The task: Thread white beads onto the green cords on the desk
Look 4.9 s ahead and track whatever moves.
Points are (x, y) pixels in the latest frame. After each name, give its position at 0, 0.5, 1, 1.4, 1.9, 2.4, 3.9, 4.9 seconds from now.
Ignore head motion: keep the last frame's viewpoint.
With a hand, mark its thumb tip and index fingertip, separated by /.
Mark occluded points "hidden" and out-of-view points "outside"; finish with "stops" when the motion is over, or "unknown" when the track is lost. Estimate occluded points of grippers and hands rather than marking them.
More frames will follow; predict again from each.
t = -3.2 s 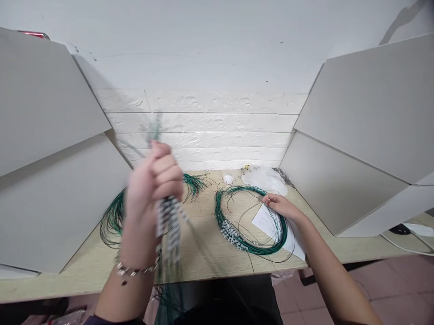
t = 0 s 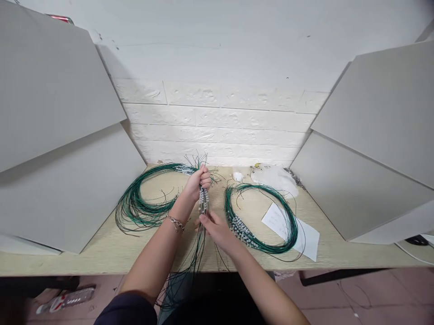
left hand: (207, 166)/(204, 172) (205, 165)/(203, 172) (203, 165)/(203, 171) (204, 166)/(203, 172) (203, 166)/(202, 172) (203, 166)/(203, 173) (208, 171)/(215, 167) (208, 168)/(214, 167)
right hand: (200, 215)/(198, 217) (207, 213)/(204, 221) (210, 211)/(216, 219) (209, 211)/(211, 214) (210, 210)/(211, 215) (211, 211)/(212, 213) (214, 209)/(214, 213) (215, 209)/(214, 209)

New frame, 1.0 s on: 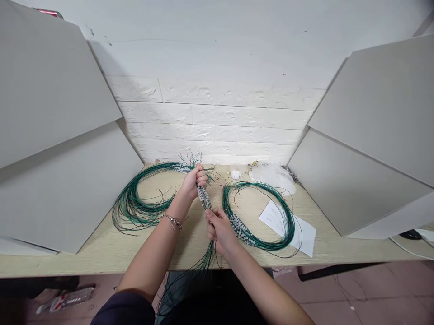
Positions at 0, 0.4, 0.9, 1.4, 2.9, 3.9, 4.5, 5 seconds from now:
left hand: (200, 163)/(199, 170) (201, 165)/(200, 171) (200, 165)/(199, 171) (200, 165)/(200, 171) (205, 169)/(212, 165) stops
right hand: (207, 209)/(214, 217) (206, 210)/(209, 212) (207, 209)/(209, 213) (208, 209)/(209, 211) (211, 207)/(212, 211) (212, 207)/(211, 207) (224, 204)/(221, 199) (231, 215)/(230, 217)

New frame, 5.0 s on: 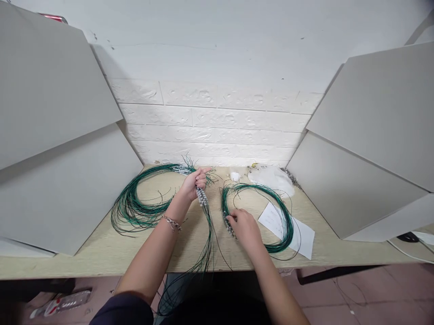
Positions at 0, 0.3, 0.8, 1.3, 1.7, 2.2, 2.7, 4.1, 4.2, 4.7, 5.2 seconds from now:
bunch of green cords with white beads: (201, 198) (201, 198) (204, 202) (207, 206) (205, 202) (206, 202) (204, 199) (202, 198) (203, 199) (191, 190) (185, 185)
single green beaded cord: (227, 218) (231, 210) (235, 186) (211, 191) (218, 193) (217, 197) (215, 190) (212, 189) (210, 190) (226, 177) (228, 177)
white sheet of paper: (286, 230) (286, 230) (286, 230) (286, 230) (286, 230) (286, 230) (285, 228) (312, 217) stops
left hand: (201, 169)/(210, 168) (201, 169)/(210, 168) (206, 170)/(215, 172) (211, 170)/(220, 175) (202, 166)/(210, 173) (204, 167)/(211, 173) (200, 166)/(207, 171) (196, 165)/(204, 170) (197, 165)/(205, 170) (179, 166)/(184, 166) (169, 166)/(174, 163)
right hand: (230, 217)/(230, 219) (233, 211)/(231, 216) (236, 191)/(233, 195) (212, 194)/(210, 197) (227, 200)/(225, 198) (230, 208)/(222, 202) (282, 243)/(290, 228) (219, 194)/(216, 199) (218, 196)/(213, 199) (272, 181)/(270, 180) (285, 178)/(283, 183)

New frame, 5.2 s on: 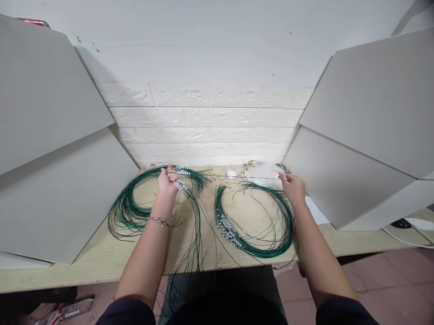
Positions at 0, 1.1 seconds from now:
right hand: (280, 173)/(279, 178) (293, 169)/(283, 176)

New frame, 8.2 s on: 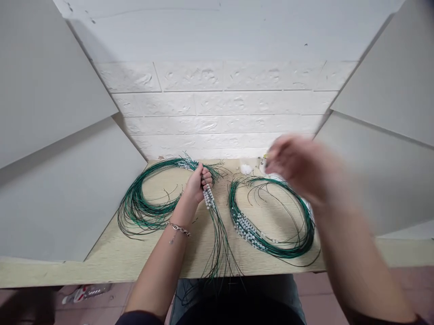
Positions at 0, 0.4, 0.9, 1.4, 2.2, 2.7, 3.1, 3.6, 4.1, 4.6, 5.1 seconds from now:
bunch of green cords with white beads: (208, 198) (214, 201) (213, 198) (196, 188) (200, 189) (197, 192) (207, 200) (215, 206) (222, 219) (224, 217) (222, 216)
single green beaded cord: hidden hidden hidden hidden hidden hidden (254, 221) (257, 204) (250, 197) (239, 190) (264, 172)
left hand: (202, 162)/(203, 174) (209, 162)/(214, 176) (203, 162)/(208, 174) (174, 161)/(179, 170) (178, 160)/(181, 172) (188, 161)/(190, 164) (210, 168)/(213, 169) (221, 173)/(224, 178) (246, 191)/(246, 203) (240, 185)/(236, 195) (235, 183)/(242, 193)
right hand: (256, 158)/(246, 167) (215, 184)/(213, 189) (213, 186)/(213, 194) (207, 201)/(210, 202) (209, 201)/(211, 198) (233, 184)/(229, 191) (258, 221)/(258, 225) (262, 206)/(259, 205) (255, 197)/(252, 198) (241, 192)/(240, 195) (268, 175)/(262, 178)

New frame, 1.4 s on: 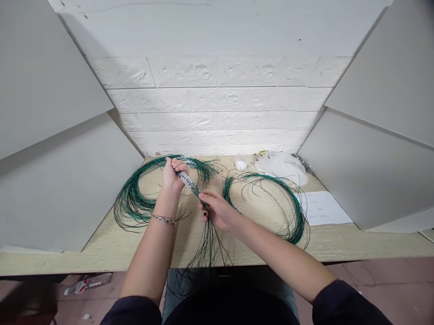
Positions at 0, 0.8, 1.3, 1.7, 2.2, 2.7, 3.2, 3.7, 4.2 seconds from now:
bunch of green cords with white beads: (189, 183) (193, 184) (190, 188) (200, 195) (207, 201) (214, 213) (216, 211) (215, 210) (217, 207)
single green beaded cord: hidden hidden hidden (246, 215) (248, 198) (241, 192) (232, 185) (255, 167) (229, 186)
left hand: (168, 157)/(172, 166) (171, 156)/(174, 167) (181, 157)/(183, 160) (203, 164)/(205, 165) (214, 169)/(217, 173) (238, 186)/(238, 197) (232, 180)/(228, 190) (228, 179)/(235, 189) (227, 172)/(234, 172)
right hand: (199, 195)/(202, 197) (201, 196)/(203, 193) (224, 179)/(221, 186) (249, 215)/(249, 219) (253, 200)/(251, 200) (246, 192)/(244, 193) (233, 187)/(232, 190) (258, 170)/(253, 173) (231, 190)/(228, 190)

